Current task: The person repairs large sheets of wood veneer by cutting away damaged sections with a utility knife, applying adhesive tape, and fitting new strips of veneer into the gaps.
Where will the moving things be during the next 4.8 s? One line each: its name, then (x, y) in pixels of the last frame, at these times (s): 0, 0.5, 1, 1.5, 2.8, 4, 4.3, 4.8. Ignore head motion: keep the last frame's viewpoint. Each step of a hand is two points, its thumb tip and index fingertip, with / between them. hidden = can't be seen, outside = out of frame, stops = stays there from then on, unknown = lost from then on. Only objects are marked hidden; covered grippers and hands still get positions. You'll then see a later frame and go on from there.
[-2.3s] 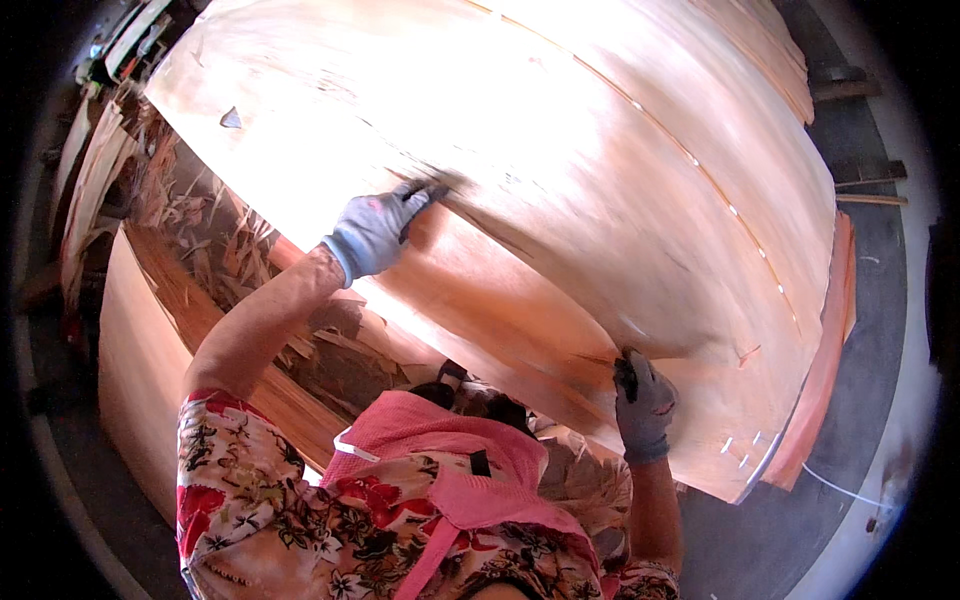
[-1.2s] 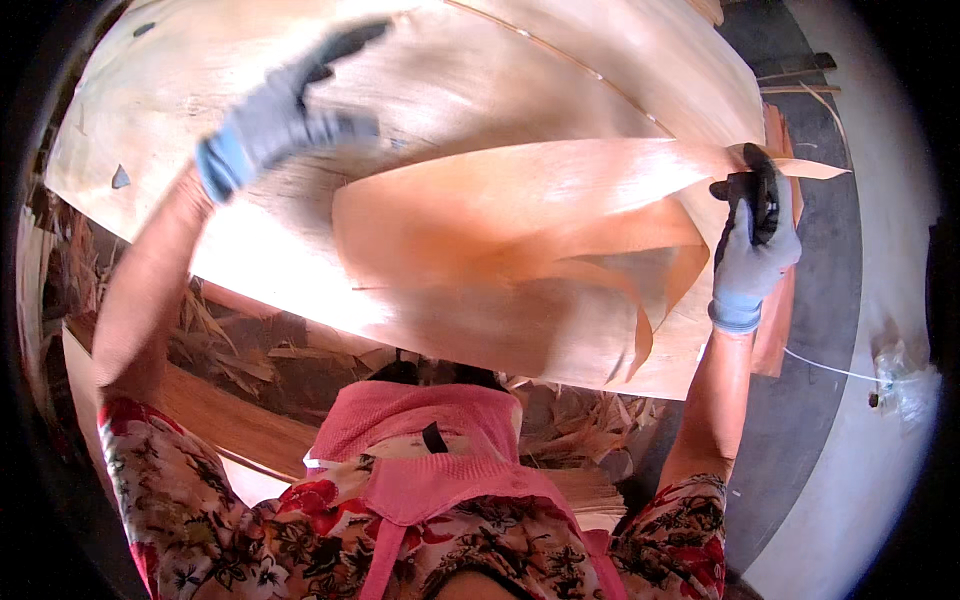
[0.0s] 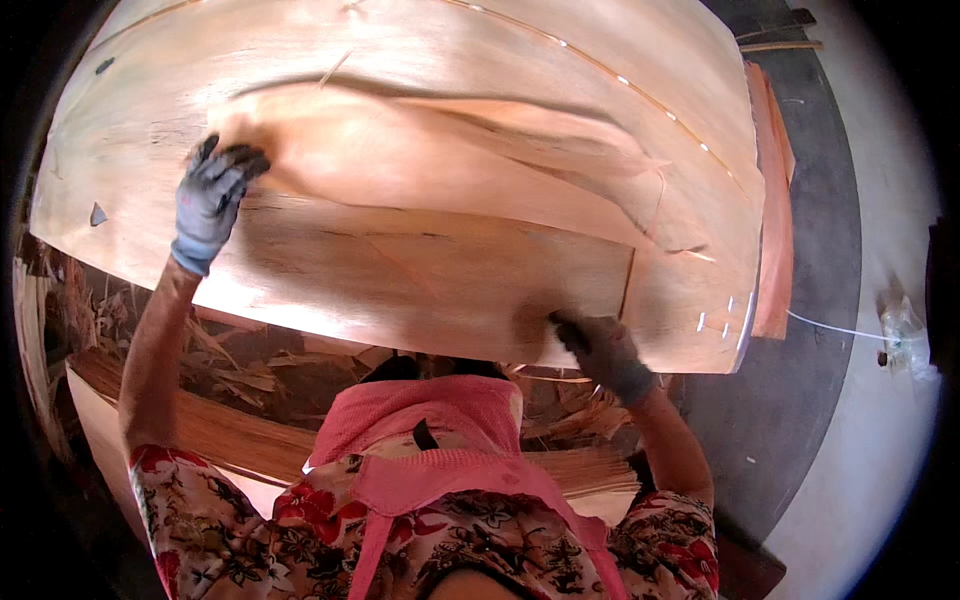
orange veneer patch piece: (435, 162) (411, 184) (384, 145) (393, 189) (427, 184) stops
black utility knife: (571, 333) (557, 270) (579, 261) (551, 263) (420, 215) (242, 160) (309, 182) (411, 207)
left hand: (244, 173)/(265, 157) (234, 203)/(254, 181) (194, 127)/(207, 94) (197, 198)/(195, 169) (205, 212)/(182, 186) (239, 182)/(203, 158) (242, 177)/(211, 151) (258, 167)/(194, 158)
right hand: (571, 334)/(564, 313) (546, 277)/(556, 246) (566, 265)/(568, 244) (549, 264)/(547, 246) (424, 234)/(410, 212) (265, 164)/(244, 149) (324, 185)/(295, 172) (443, 216)/(398, 202)

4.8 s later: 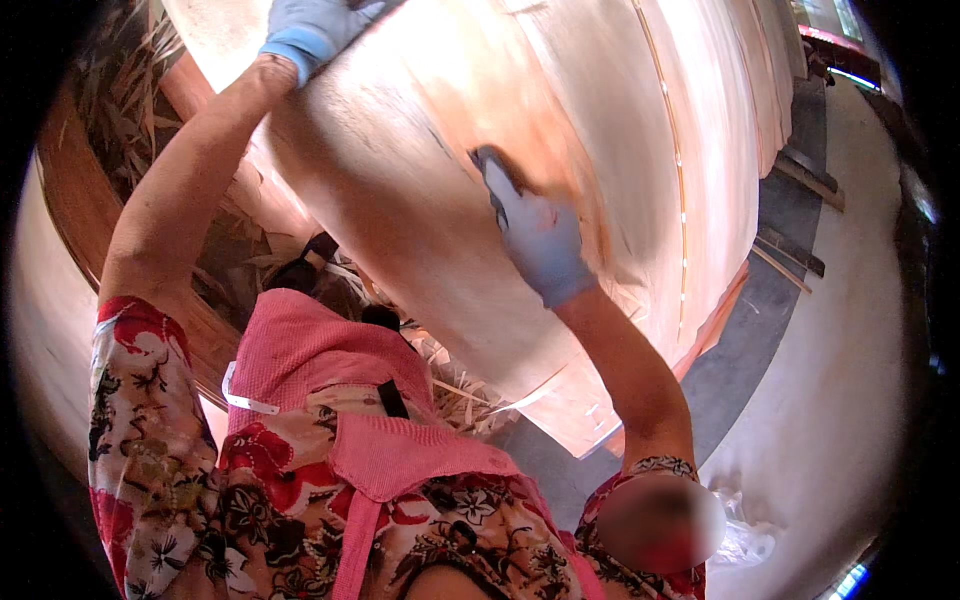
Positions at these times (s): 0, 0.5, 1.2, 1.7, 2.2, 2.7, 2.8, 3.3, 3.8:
black utility knife: (486, 168) (564, 321) outside outside (536, 48) (555, 104) (562, 117) (583, 222) (561, 288)
left hand: outside outside outside outside outside (516, 121)/(530, 87) (522, 121)/(542, 85) (513, 118)/(547, 92) (508, 116)/(547, 95)
right hand: (503, 199)/(482, 155) (576, 345)/(565, 313) outside outside (556, 65)/(529, 31) (569, 129)/(553, 92) (577, 145)/(563, 106) (591, 249)/(586, 206) (554, 318)/(566, 284)

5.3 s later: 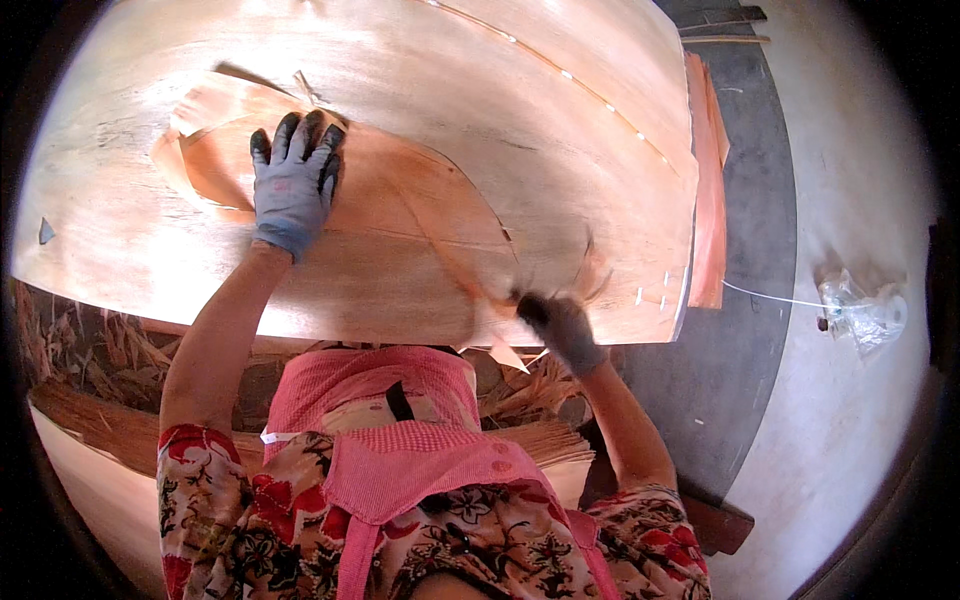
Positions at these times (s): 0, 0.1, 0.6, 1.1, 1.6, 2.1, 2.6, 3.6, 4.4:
black utility knife: (528, 306) (501, 367) (476, 349) (451, 160) (396, 161) (382, 149) (391, 149) stops
white adhesive tape strip: (279, 436) (279, 436) (279, 436) (279, 436) (279, 436) (279, 436) (279, 436) (279, 436) (269, 497)
ragged veneer offcut: (202, 135) (202, 135) (202, 135) (202, 141) (194, 150) (176, 161) (134, 274) hidden hidden
left hand: (334, 158)/(335, 125) (333, 159)/(334, 126) (331, 161)/(332, 126) (336, 165)/(340, 124) (340, 161)/(342, 125) (331, 162)/(298, 106) (143, 377)/(121, 371) (231, 425)/(220, 421) (299, 486)/(307, 463)
right hand: (519, 324)/(522, 308) (508, 361)/(504, 345) (479, 347)/(475, 316) (438, 149)/(443, 158) (396, 152)/(412, 137) (402, 140)/(403, 123) (422, 137)/(419, 115) (420, 116)/(426, 97) (417, 113)/(424, 95)

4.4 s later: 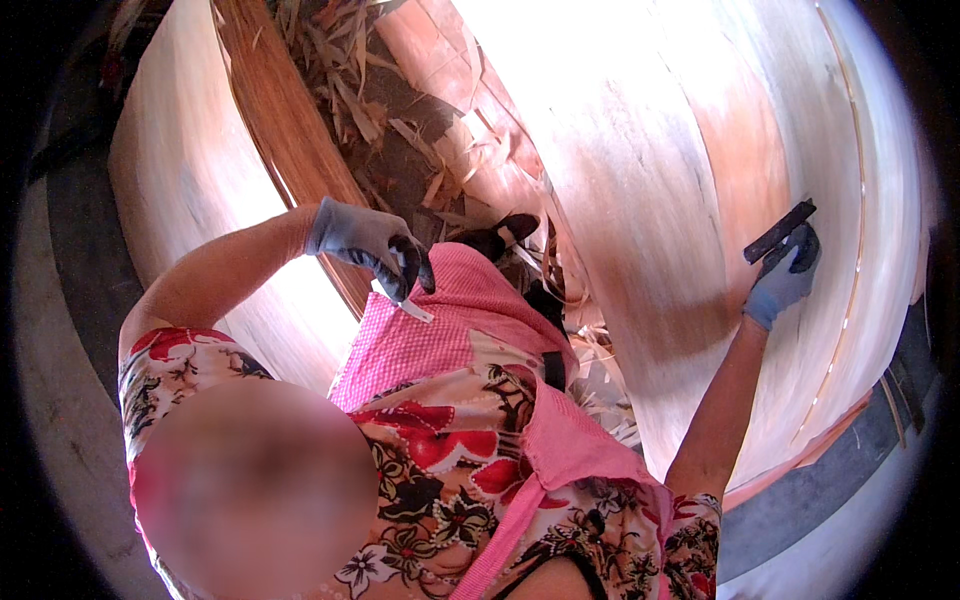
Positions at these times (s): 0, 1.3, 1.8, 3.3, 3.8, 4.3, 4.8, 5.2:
white adhesive tape strip: (405, 303) (734, 368) (715, 352) (690, 191) (692, 189) (695, 153) (787, 171) outside
left hand: (396, 297)/(421, 287) (734, 352)/(726, 345) (729, 333)/(720, 338) (653, 189)/(655, 189) (689, 177)/(683, 181) (653, 140)/(656, 145) (763, 161)/(757, 171) (614, 6)/(623, 17)
right hand: (799, 233)/(806, 226) (695, 369)/(726, 362) (694, 356)/(736, 352) (716, 349)/(751, 336) (691, 226)/(715, 186) (688, 221)/(698, 183) (769, 216)/(803, 196) (716, 97)/(754, 62)

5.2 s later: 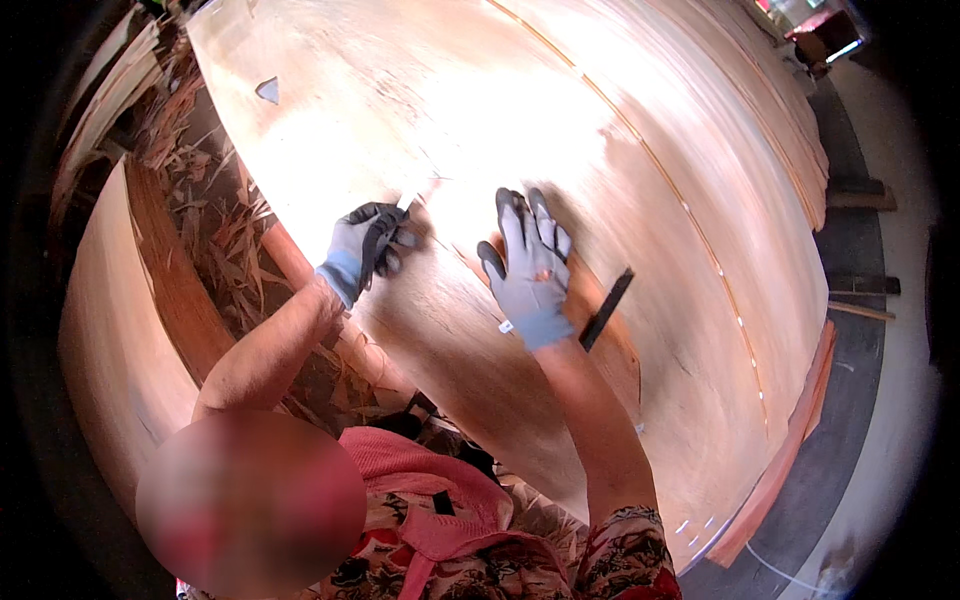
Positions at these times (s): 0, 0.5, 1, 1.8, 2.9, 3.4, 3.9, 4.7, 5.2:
white adhesive tape strip: (408, 198) (389, 196) (432, 184) (376, 197) (533, 211) (557, 228) (546, 234) (589, 322) (627, 347)
left hand: (392, 212)/(404, 216) (379, 203)/(392, 208) (426, 186)/(434, 202) (372, 205)/(367, 216) (526, 209)/(527, 221) (545, 228)/(543, 240) (548, 230)/(546, 248) (582, 321)/(578, 330) (620, 346)/(612, 356)
right hand: (490, 245)/(507, 196) (477, 211)/(481, 154) (466, 205)/(453, 161) (463, 216)/(415, 205) (555, 241)/(576, 206) (609, 323)/(635, 295) (555, 267)/(553, 234) (629, 371)/(653, 345) (610, 385)/(644, 362)

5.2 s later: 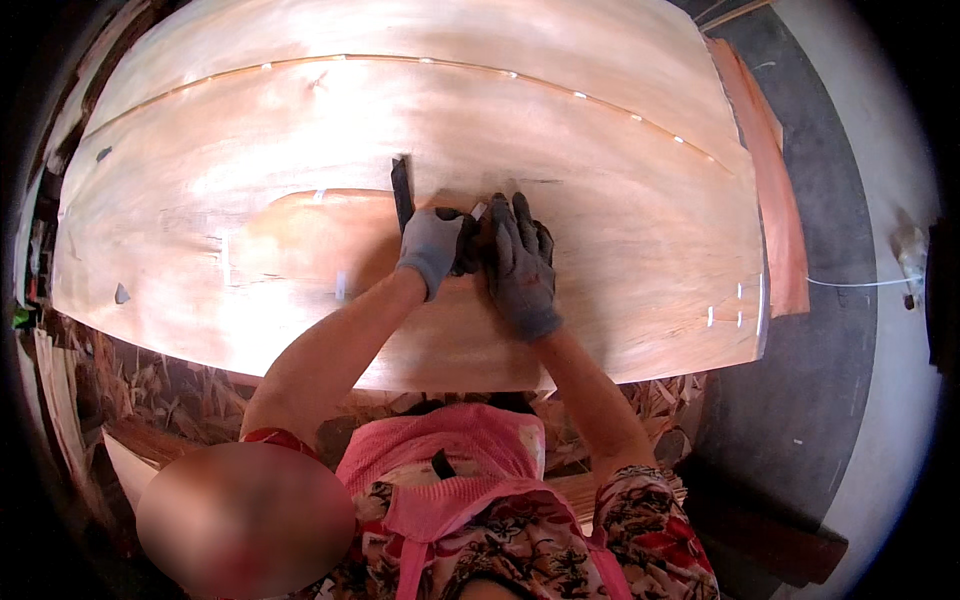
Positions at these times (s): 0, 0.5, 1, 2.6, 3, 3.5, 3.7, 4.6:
black utility knife: (403, 198) (403, 198) (429, 216) (347, 247) (349, 222) (375, 207) (373, 189) (406, 167)
left hand: (470, 215)/(473, 229) (412, 341)/(426, 341) (366, 427)/(375, 427) (414, 517)/(416, 512) (413, 486)/(414, 482) (436, 443)/(435, 442) (468, 423)/(465, 421) (500, 394)/(501, 393)
right hand: (486, 256)/(493, 211) (495, 251)/(476, 223) (417, 212)/(446, 155) (359, 240)/(336, 226) (357, 218)/(338, 209) (391, 193)/(370, 184) (388, 180)/(375, 160) (420, 155)/(410, 126)

